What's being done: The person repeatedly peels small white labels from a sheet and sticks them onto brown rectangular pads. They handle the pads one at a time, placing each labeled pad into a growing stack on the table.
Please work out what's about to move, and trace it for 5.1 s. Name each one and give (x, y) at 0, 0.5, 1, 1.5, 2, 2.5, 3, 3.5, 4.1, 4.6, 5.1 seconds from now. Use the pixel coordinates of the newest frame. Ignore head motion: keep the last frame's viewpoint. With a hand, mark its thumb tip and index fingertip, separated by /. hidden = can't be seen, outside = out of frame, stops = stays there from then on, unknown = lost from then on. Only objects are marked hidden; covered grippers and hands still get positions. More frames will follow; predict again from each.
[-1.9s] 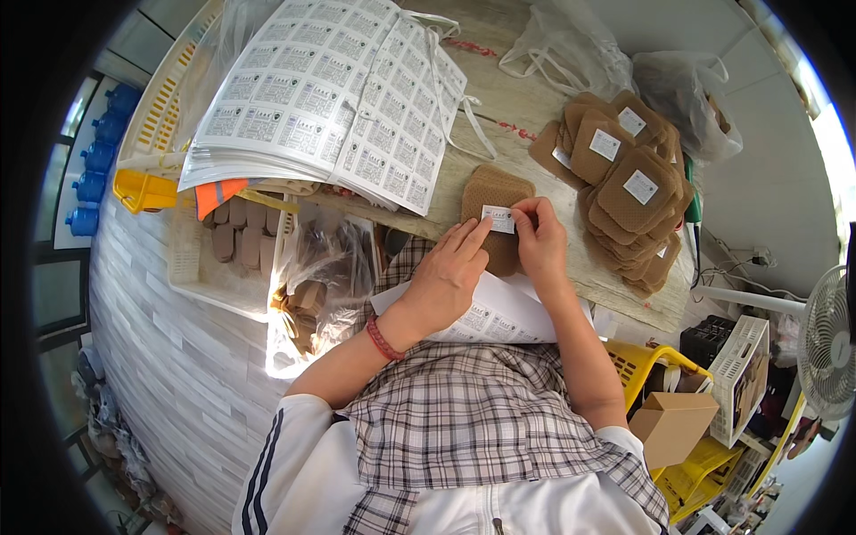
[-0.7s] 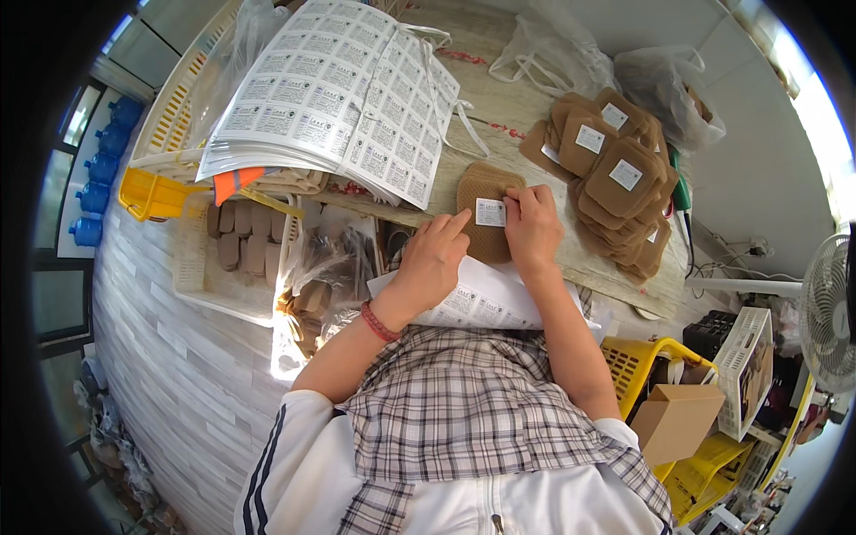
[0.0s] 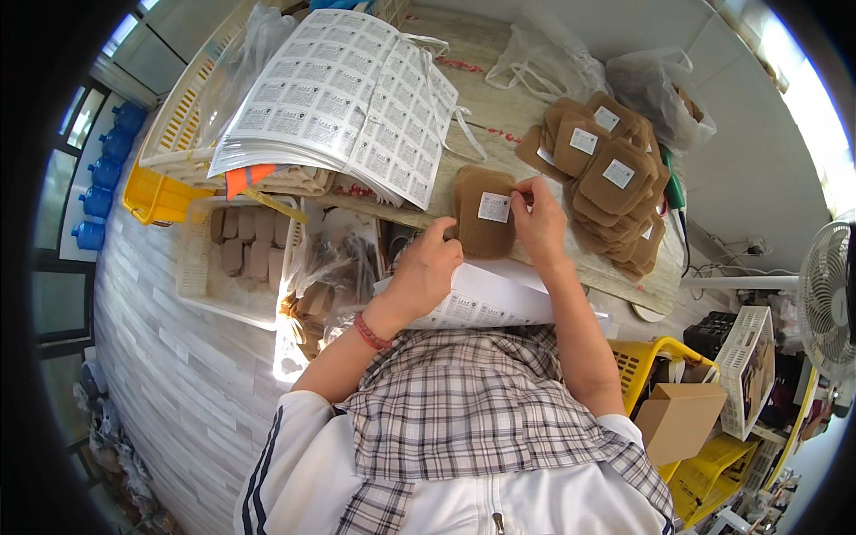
brown rectangular pad: (487, 214) (487, 217) (542, 191) (511, 231) (521, 227) (515, 226) (518, 235) (628, 180) stops
small white label: (494, 207) (494, 214) (545, 188) (518, 228) (528, 223) (522, 223) (525, 232) (635, 176) stops
left hand: (456, 259)/(453, 259) (451, 256)/(450, 260) (445, 265)/(443, 266) (470, 268)/(470, 268) (469, 267)/(467, 265) (470, 251)/(469, 234) (469, 254)/(467, 254) (459, 278)/(453, 280) (439, 280)/(446, 280) stops
right hand: (514, 195)/(519, 191) (514, 201)/(518, 196) (573, 183)/(575, 181) (543, 211)/(547, 205) (554, 212)/(558, 206) (548, 211)/(552, 206) (551, 216)/(554, 211) (666, 174)/(670, 162) (455, 300)/(456, 287) (454, 308)/(448, 297) (453, 305)/(451, 293)

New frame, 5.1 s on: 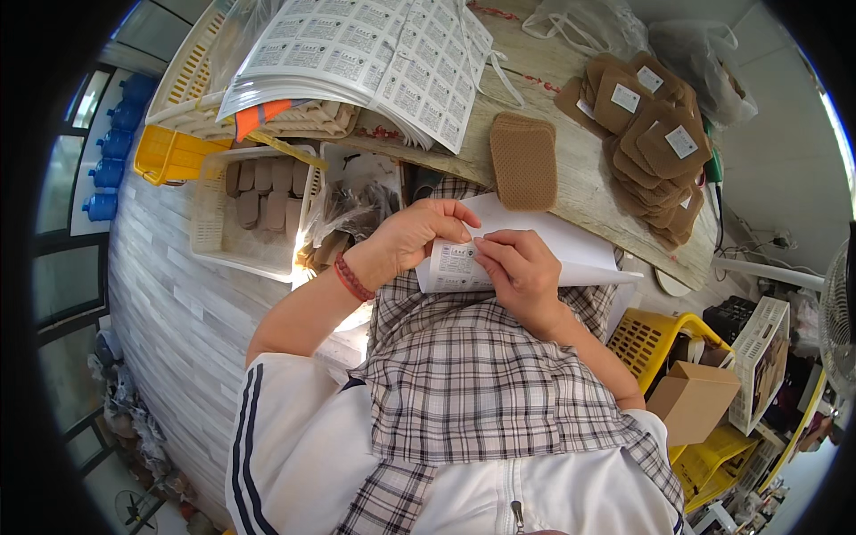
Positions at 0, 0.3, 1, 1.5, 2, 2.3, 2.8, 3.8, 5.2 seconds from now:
white label sheet: (511, 249) (510, 250) (513, 251) (513, 254) (517, 257) (517, 257) (517, 257) (517, 257) (526, 258)
brown rectangular pad: (524, 165) (524, 165) (524, 165) (524, 165) (524, 165) (524, 165) (524, 165) (521, 166) (661, 145)
small white label: hidden hidden (461, 259) (547, 184) (531, 168) (529, 167) (528, 167) (525, 166) (665, 144)
left hand: (470, 234)/(476, 223) (469, 236)/(475, 225) (474, 236)/(481, 226) (478, 228)/(470, 222) (496, 211)/(496, 206) (497, 211)/(498, 204) (499, 212)/(499, 201) (502, 210)/(504, 201) (428, 260)/(435, 263)
right hand: (484, 256)/(484, 243) (486, 265)/(479, 252) (484, 257)/(484, 250) (565, 174)/(565, 173) (547, 157)/(548, 156) (542, 155)/(545, 154) (541, 156)/(544, 155) (546, 153)/(544, 142) (616, 286)/(625, 273)

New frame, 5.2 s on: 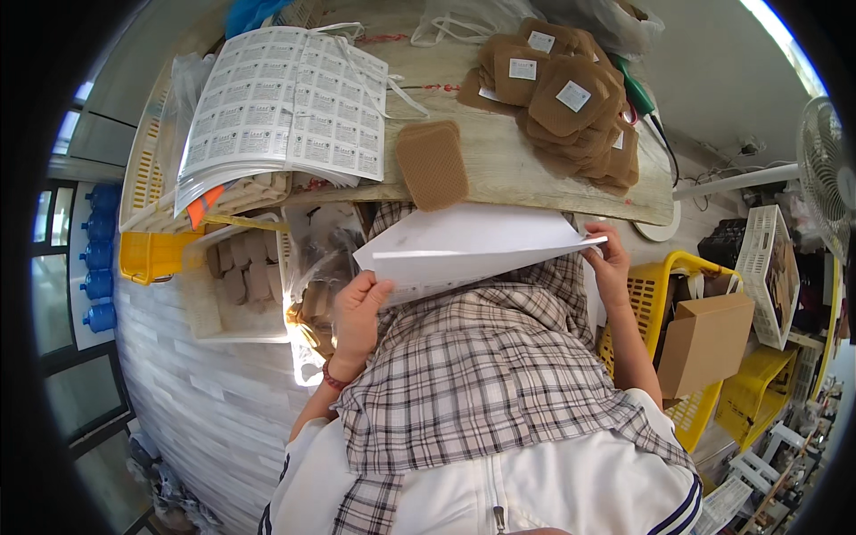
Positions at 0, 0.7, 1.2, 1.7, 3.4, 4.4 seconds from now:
white label sheet: (475, 251) (446, 269) (435, 260) (424, 257) (380, 257) (380, 258)
small white label: hidden hidden hidden hidden (479, 192) (446, 163)
left hand: (383, 282)/(391, 283) (352, 314)/(349, 287) (343, 300)/(346, 293) (461, 259)/(462, 249) (444, 225)/(439, 225) (446, 220)/(442, 217)
right hand: (581, 249)/(585, 233) (546, 260)/(543, 230) (538, 250)/(541, 239) (516, 244)/(519, 240) (496, 178)/(493, 173) (454, 151)/(457, 149)

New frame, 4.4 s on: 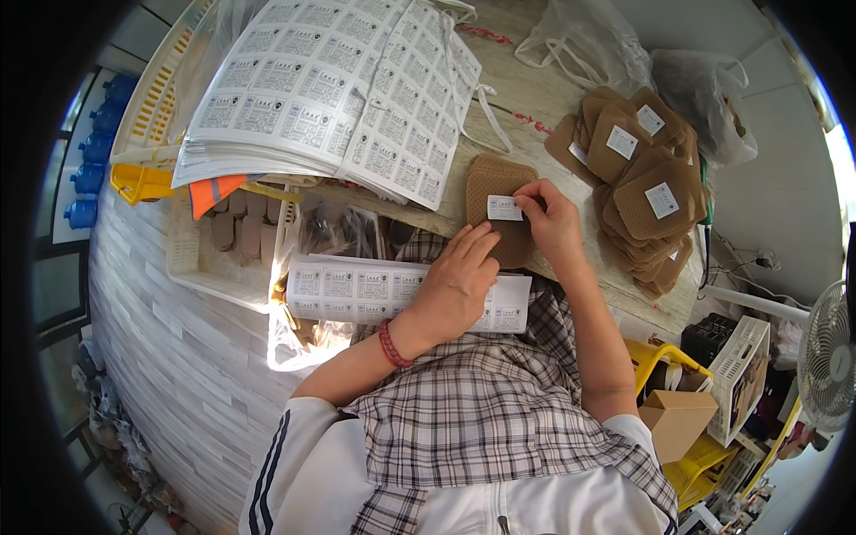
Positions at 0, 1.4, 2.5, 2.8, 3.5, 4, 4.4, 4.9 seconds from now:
white label sheet: (408, 294) (408, 294) (424, 310) (424, 309) (420, 306) (425, 300) (422, 292) (422, 292)
brown rectangular pad: (500, 214) (500, 212) (647, 201) stops
small white label: (506, 207) (502, 208) (654, 198) stops
small white label: hidden hidden hidden hidden hidden (529, 296) (501, 206) (499, 208)
left hand: (491, 278)/(487, 273) (488, 271)/(482, 269) (471, 291)/(469, 283) (463, 288)/(462, 283) (467, 286)/(463, 283) (468, 281)/(464, 278) (474, 272)/(471, 271) (472, 271)/(471, 270)
right hand: (519, 198)/(521, 196) (523, 191)/(528, 190) (518, 288)/(522, 278) (517, 287)/(514, 282) (513, 288)/(515, 285) (542, 280)/(547, 280) (517, 195)/(518, 195) (513, 197)/(516, 194)

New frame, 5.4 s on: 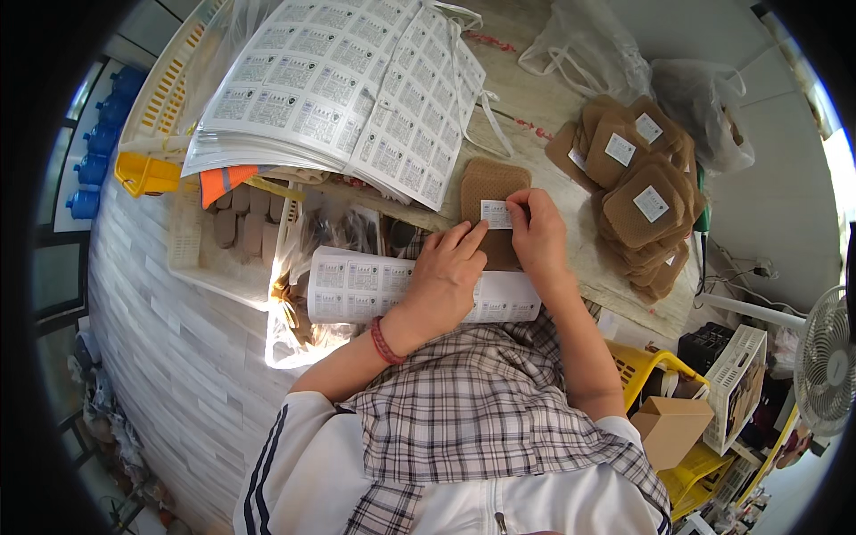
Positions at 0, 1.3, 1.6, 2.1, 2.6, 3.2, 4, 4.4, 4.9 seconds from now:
white label sheet: (421, 289) (439, 291) (428, 309) (427, 305) (431, 306) (441, 305) (439, 292) stops
brown rectangular pad: (495, 217) (647, 198) stops
small white label: (496, 214) (662, 191) stops
small white label: hidden hidden hidden hidden hidden (490, 328) (500, 211) stops
left hand: (472, 271)/(471, 268) (481, 265)/(477, 262) (485, 277)/(485, 267) (453, 292)/(452, 286) (457, 288)/(451, 289) (454, 277)/(450, 277) (472, 266)/(469, 265) stops
right hand: (513, 206)/(516, 202) (690, 203)/(709, 189) (500, 283)/(503, 269) (499, 295)/(497, 290) (496, 296)/(497, 290) (507, 308)/(512, 308) (514, 199)/(516, 199) stops

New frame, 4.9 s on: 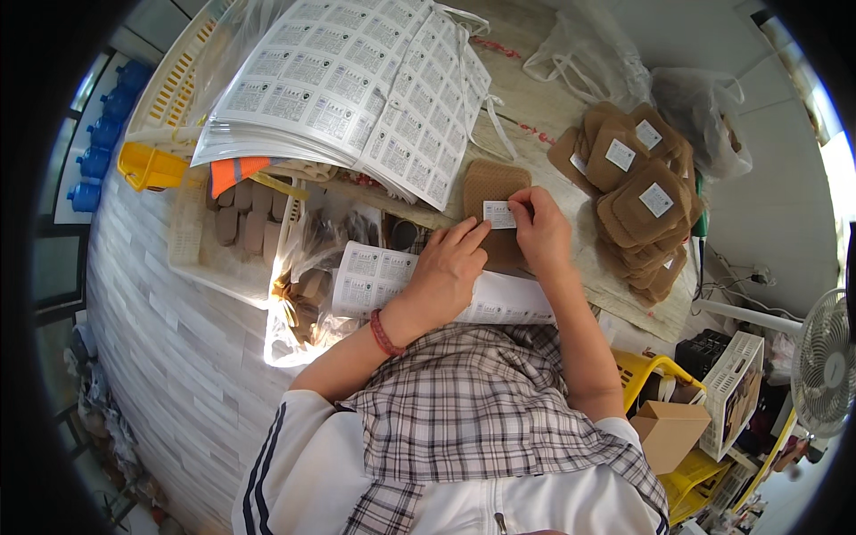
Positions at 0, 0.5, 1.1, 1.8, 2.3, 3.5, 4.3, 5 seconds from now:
white label sheet: (441, 290) (441, 290) (458, 295) (464, 305) (462, 304) (464, 289) stops
brown rectangular pad: (496, 218) (496, 218) (647, 206) (632, 213) stops
small white label: (499, 214) (499, 214) (665, 199) (642, 210) stops
small white label: hidden hidden hidden hidden hidden (501, 208) (497, 212) (519, 205)
left hand: (476, 268)/(472, 266) (478, 266)/(474, 265) (485, 267)/(481, 265) (454, 294)/(451, 286) (455, 286)/(452, 285) (474, 264)/(468, 264) stops
right hand: (516, 205)/(516, 198) (517, 201)/(519, 195) (688, 196)/(705, 187) (498, 294)/(497, 286) (493, 294)/(498, 291) (515, 198)/(518, 196) (518, 199)/(522, 183) (546, 193)/(550, 185)

